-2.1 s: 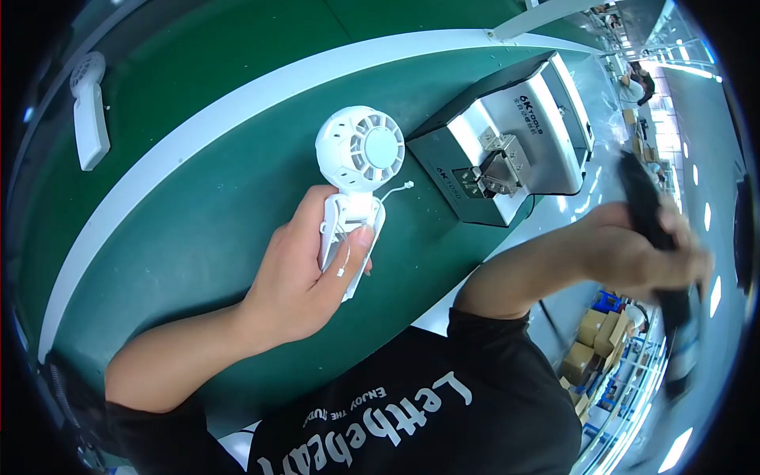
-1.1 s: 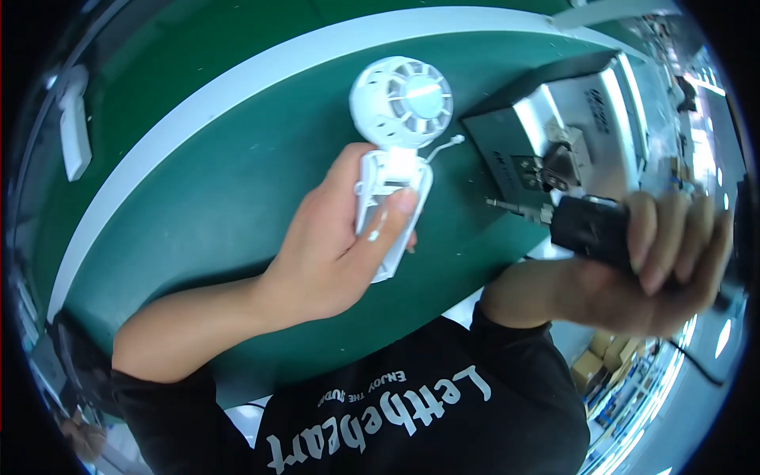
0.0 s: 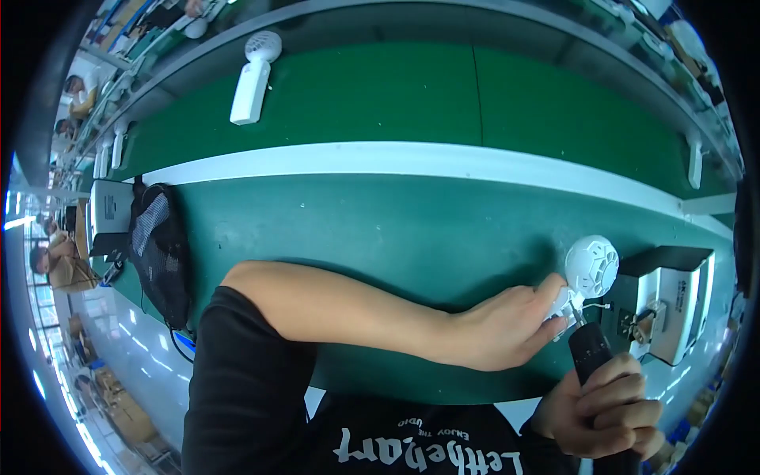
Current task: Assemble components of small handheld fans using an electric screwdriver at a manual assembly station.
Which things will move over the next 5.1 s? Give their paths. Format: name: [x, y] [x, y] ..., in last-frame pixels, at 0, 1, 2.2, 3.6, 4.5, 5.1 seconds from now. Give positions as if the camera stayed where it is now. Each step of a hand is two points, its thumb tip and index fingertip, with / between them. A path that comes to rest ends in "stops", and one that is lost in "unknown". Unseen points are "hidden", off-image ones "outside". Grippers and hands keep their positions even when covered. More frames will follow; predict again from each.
black electric screwdriver: [603, 398] [645, 403] [668, 401] [680, 346] [634, 380] [621, 385]
white handheld fan: [577, 291] [438, 45] [451, 134] stops
white handheld fan: [695, 159] [695, 159] [677, 132] [596, 262] [602, 284] [597, 303]
left hand: [559, 325]/[556, 303] [438, 55]/[405, 38] [679, 132]/[659, 114] [573, 272]/[572, 257] [600, 304]/[596, 296] [586, 322]/[585, 310]
right hand: [631, 440]/[617, 432] [664, 397]/[675, 390] [671, 401]/[680, 389] [704, 345]/[701, 334] [655, 428]/[645, 417] [632, 431]/[630, 412]

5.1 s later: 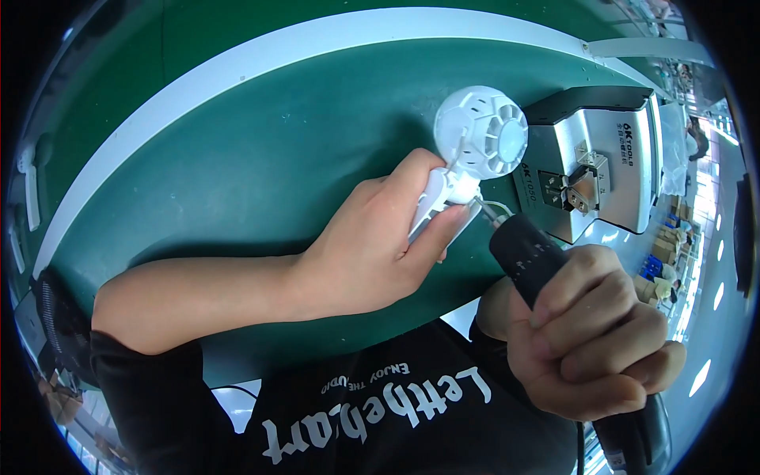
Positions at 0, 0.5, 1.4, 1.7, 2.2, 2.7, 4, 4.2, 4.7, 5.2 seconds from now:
black electric screwdriver: [576, 327] [669, 240] [674, 303] [683, 294] [659, 239] [641, 269] [587, 306] [592, 239] [598, 236] [578, 200]
white handheld fan: [463, 176] [409, 138] [412, 135] [408, 140] [401, 148] [419, 131] [430, 49] outside outside [172, 6]
left hand: [459, 215]/[450, 195] [423, 168]/[419, 151] [428, 167]/[420, 152] unknown
right hand: [628, 428]/[615, 386] [733, 268]/[711, 259] [711, 364]/[699, 334] unknown

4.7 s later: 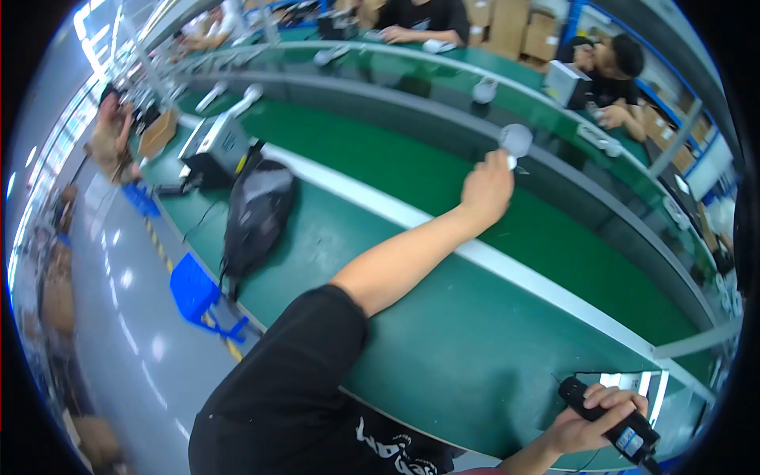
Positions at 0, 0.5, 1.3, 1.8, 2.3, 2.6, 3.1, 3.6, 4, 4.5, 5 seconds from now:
black electric screwdriver: [608, 419] [605, 408] [625, 417] [618, 414] [588, 395] [606, 387] [616, 378] [590, 358] [590, 282] [566, 281] [584, 291]
white handheld fan: [508, 162] [484, 186] [487, 186] [463, 186] stops
left hand: [509, 183]/[497, 162] [495, 208]/[482, 186] [506, 185]/[503, 188] [541, 261]/[553, 235] [540, 423]/[563, 390] [560, 406]/[569, 379] [565, 401]/[577, 374] [563, 374]/[560, 355] [559, 342]/[561, 337] [547, 347]/[551, 338] [560, 344]/[558, 335]
right hand: [627, 403]/[632, 394] [618, 392]/[632, 379] [635, 410]/[635, 397] [643, 431]/[651, 393] [619, 401]/[618, 366] [601, 399]/[630, 378] [477, 443]/[500, 437] [478, 416]/[483, 402] [471, 386]/[491, 376] [471, 426]/[469, 421] [487, 409]/[499, 403]

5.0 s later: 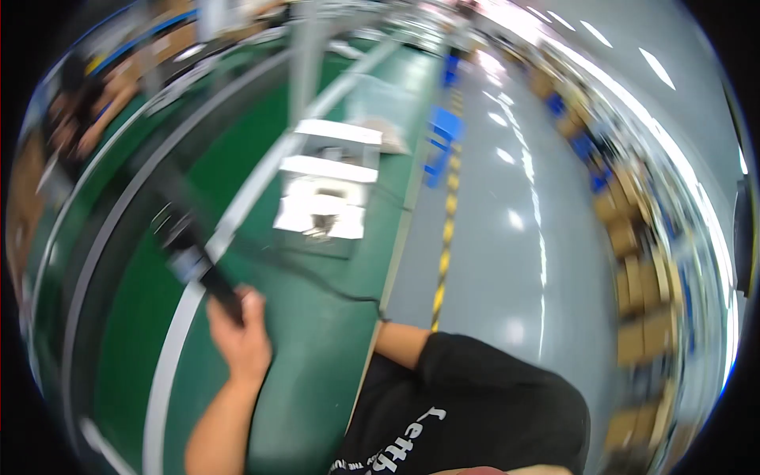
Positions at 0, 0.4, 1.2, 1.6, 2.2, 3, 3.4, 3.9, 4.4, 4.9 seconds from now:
black electric screwdriver: [196, 261] [250, 252] [300, 277] [263, 263] [407, 136] [337, 180] [315, 184] [340, 168] [370, 164] [421, 150]
left hand: [252, 295]/[243, 293] [269, 287]/[253, 291] [316, 315]/[294, 283] [283, 314]/[258, 286] [254, 300]/[250, 290] [274, 315]/[278, 315] [260, 307]/[260, 300] [267, 319]/[270, 313] [249, 290]/[243, 279] [294, 100]/[276, 116]
right hand: [339, 329]/[333, 315] [375, 397]/[350, 390] [275, 331]/[242, 274] [238, 301]/[223, 249] [459, 93]/[406, 59] [331, 136]/[319, 132] [332, 139]/[292, 132] [402, 141]/[318, 90] [422, 139]/[359, 121] [470, 123]/[424, 102]

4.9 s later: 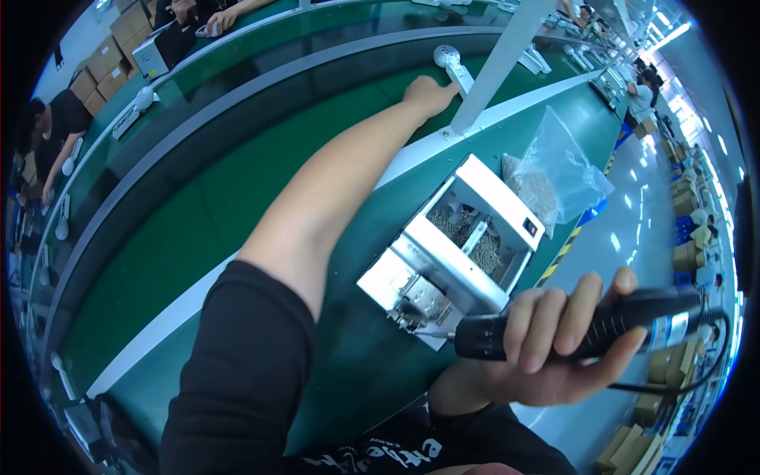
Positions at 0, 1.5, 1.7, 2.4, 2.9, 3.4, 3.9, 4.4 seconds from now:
black electric screwdriver: [576, 328] [414, 434] [341, 432] [310, 421] [378, 447] [434, 346] [379, 406] [355, 410]
white handheld fan: [455, 69] [257, 377] [273, 372] [273, 364] [286, 360] [286, 354] [290, 346] [302, 350]
left hand: [457, 91]/[429, 97] [315, 352]/[328, 345] [326, 365]/[325, 352] [321, 367]/[317, 352] [326, 360]/[321, 347] [310, 358]/[316, 346] [317, 356]/[318, 342] [326, 364]/[324, 354]
right hand: [641, 339]/[625, 273] outside outside outside/[287, 455] outside [453, 338]/[456, 341] [367, 471]/[409, 454] outside/[359, 464]

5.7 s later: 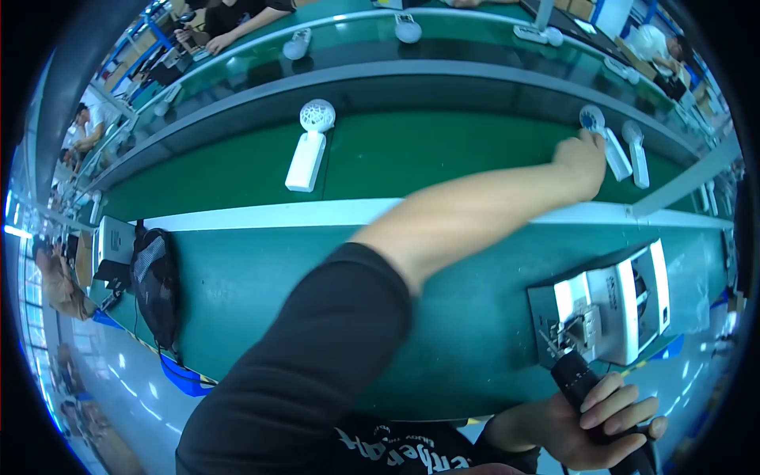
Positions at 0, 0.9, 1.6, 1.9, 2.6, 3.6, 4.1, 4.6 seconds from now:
black electric screwdriver: [603, 416] [590, 402] [620, 421] [652, 383] [631, 396] [535, 371] [508, 371] [642, 388]
white handheld fan with blue center: [607, 141] [569, 126] [516, 175] [457, 277] [483, 315] [490, 306] [483, 316] [480, 319]
left hand: [604, 172]/[594, 144] [590, 146]/[583, 113] [542, 163]/[537, 168] [472, 272]/[466, 272] [485, 323]/[488, 321] [499, 324]/[491, 327] [475, 343]/[484, 319] [485, 337]/[489, 329]
right hand: [636, 445]/[659, 421] [648, 441]/[658, 422] [663, 441]/[668, 421] [697, 394]/[691, 385] [680, 405]/[660, 417] [568, 419]/[562, 399] [523, 425]/[524, 402] [686, 383]/[677, 381]

